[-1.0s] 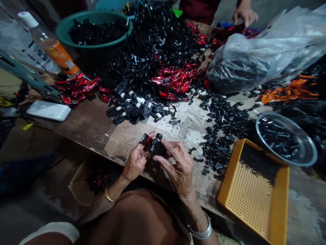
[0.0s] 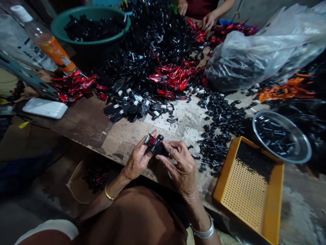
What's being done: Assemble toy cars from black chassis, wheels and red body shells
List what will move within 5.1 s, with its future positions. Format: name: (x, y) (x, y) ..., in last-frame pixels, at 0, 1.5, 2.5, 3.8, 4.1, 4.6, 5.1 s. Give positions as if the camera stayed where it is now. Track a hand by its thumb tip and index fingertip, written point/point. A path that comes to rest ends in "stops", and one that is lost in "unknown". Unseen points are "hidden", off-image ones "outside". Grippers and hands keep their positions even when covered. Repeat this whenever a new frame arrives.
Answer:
red toy car body shell: (152, 141) (154, 146) (153, 146) (153, 154) (151, 150) (153, 147) (152, 147)
black toy car chassis with wheels: (158, 146) (158, 150) (153, 149) (153, 155) (151, 152) (154, 148) (152, 149)
metal axle with black wheels: hidden hidden hidden hidden hidden (170, 153) (211, 141)
left hand: (154, 149)/(158, 134) (156, 153)/(160, 139) (154, 140)/(155, 136) (160, 143)/(157, 145) (157, 138)/(154, 141) (159, 137)/(156, 138) (158, 138)/(155, 139)
right hand: (160, 155)/(161, 140) (161, 160)/(160, 145) (165, 149)/(164, 139) (213, 134)/(216, 136) (201, 131)/(211, 133) (167, 160)/(175, 145) (202, 140)/(211, 132)

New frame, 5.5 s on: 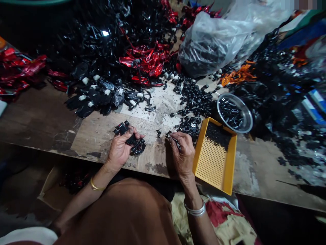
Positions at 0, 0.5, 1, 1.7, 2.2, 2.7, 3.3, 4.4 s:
red toy car body shell: (130, 138) (132, 138) (129, 142) (172, 167) (188, 168) (187, 159) (191, 166) (187, 164)
black toy car chassis with wheels: (131, 140) (132, 140) (130, 142) (172, 168) (188, 169) (187, 160) (191, 167) (187, 165)
left hand: (135, 127)/(133, 130) (135, 127)/(133, 129) (134, 130)/(132, 132) (180, 159)/(176, 159) (197, 164)/(193, 163) (198, 156)/(191, 153) (201, 162)/(194, 160) (198, 155)/(195, 158)
right hand: (171, 139)/(168, 136) (164, 134)/(162, 130) (162, 133)/(160, 128) outside (315, 190)/(312, 184) (305, 188)/(306, 183) (288, 183)/(287, 179) (278, 196)/(286, 197)

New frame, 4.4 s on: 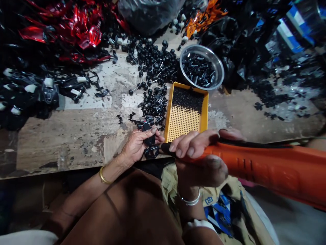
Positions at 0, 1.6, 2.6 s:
orange electric screwdriver: (265, 169) outside (307, 146)
right hand: (210, 152)/(215, 151) (248, 125)/(238, 127) (237, 123)/(232, 124)

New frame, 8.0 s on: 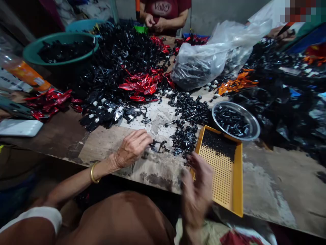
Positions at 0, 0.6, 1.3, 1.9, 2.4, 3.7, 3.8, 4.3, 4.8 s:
small black plastic car part: (152, 144) (148, 148) (136, 144) (131, 144) (133, 152) (128, 149) (126, 149) (122, 148) (123, 148)
handful of small black plastic parts: hidden (176, 135) (176, 130) (176, 127) (137, 149) (143, 145) (142, 146) (147, 144) (147, 146)
left hand: (148, 142)/(152, 141) (144, 150)/(147, 144) (136, 147)/(140, 150) (129, 146)/(130, 148) (132, 151)/(130, 155) (125, 149)/(125, 152) (124, 149)/(124, 152) (121, 149)/(121, 151) (121, 149)/(121, 152)
right hand: (173, 160)/(180, 147) (153, 148)/(153, 147) (166, 123)/(171, 118) (170, 129)/(168, 123) (137, 158)/(133, 140) (144, 143)/(144, 145) (142, 145)/(142, 146) (145, 148)/(145, 139) (145, 148)/(145, 142)

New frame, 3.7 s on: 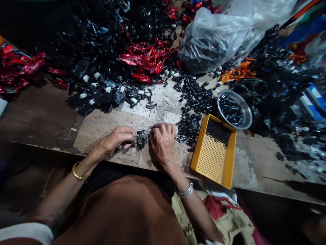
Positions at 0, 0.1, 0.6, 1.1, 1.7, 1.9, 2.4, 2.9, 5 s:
small black plastic car part: (137, 139) (135, 139) (130, 137) (131, 138) (132, 137) (132, 138) (132, 138) (133, 139) (135, 139)
handful of small black plastic parts: (152, 134) (150, 134) (155, 133) (157, 135) (138, 139) (137, 140) (137, 140) (137, 142) hidden
left hand: (135, 139)/(133, 142) (133, 139)/(132, 142) (129, 139)/(128, 141) (129, 139)/(128, 141) (130, 139)/(128, 142) (130, 140)/(128, 142) (131, 143)/(127, 144) (131, 141)/(127, 146) (133, 144)/(132, 147)
right hand: (152, 132)/(150, 133) (150, 134)/(149, 134) (152, 136)/(153, 127) (154, 137)/(153, 130) (138, 143)/(135, 134) (137, 143)/(134, 134) (136, 143)/(133, 137) (136, 146)/(134, 134) (140, 139)/(136, 138)

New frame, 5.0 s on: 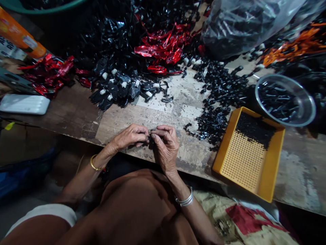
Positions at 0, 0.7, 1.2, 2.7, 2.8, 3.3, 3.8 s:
small black plastic car part: (150, 134) (150, 138) (151, 140) (156, 144) stops
left hand: (147, 138)/(147, 142) (150, 142)/(144, 146) (151, 145)/(146, 150) (153, 150)/(150, 153) (153, 149)/(150, 152) (152, 149)/(151, 152) (154, 152)/(149, 153)
right hand: (155, 134)/(151, 133) (155, 139)/(152, 138) (157, 142)/(152, 140) (162, 144)/(158, 144) (160, 144)/(157, 144) (162, 144)/(158, 144) (160, 146)/(160, 143)

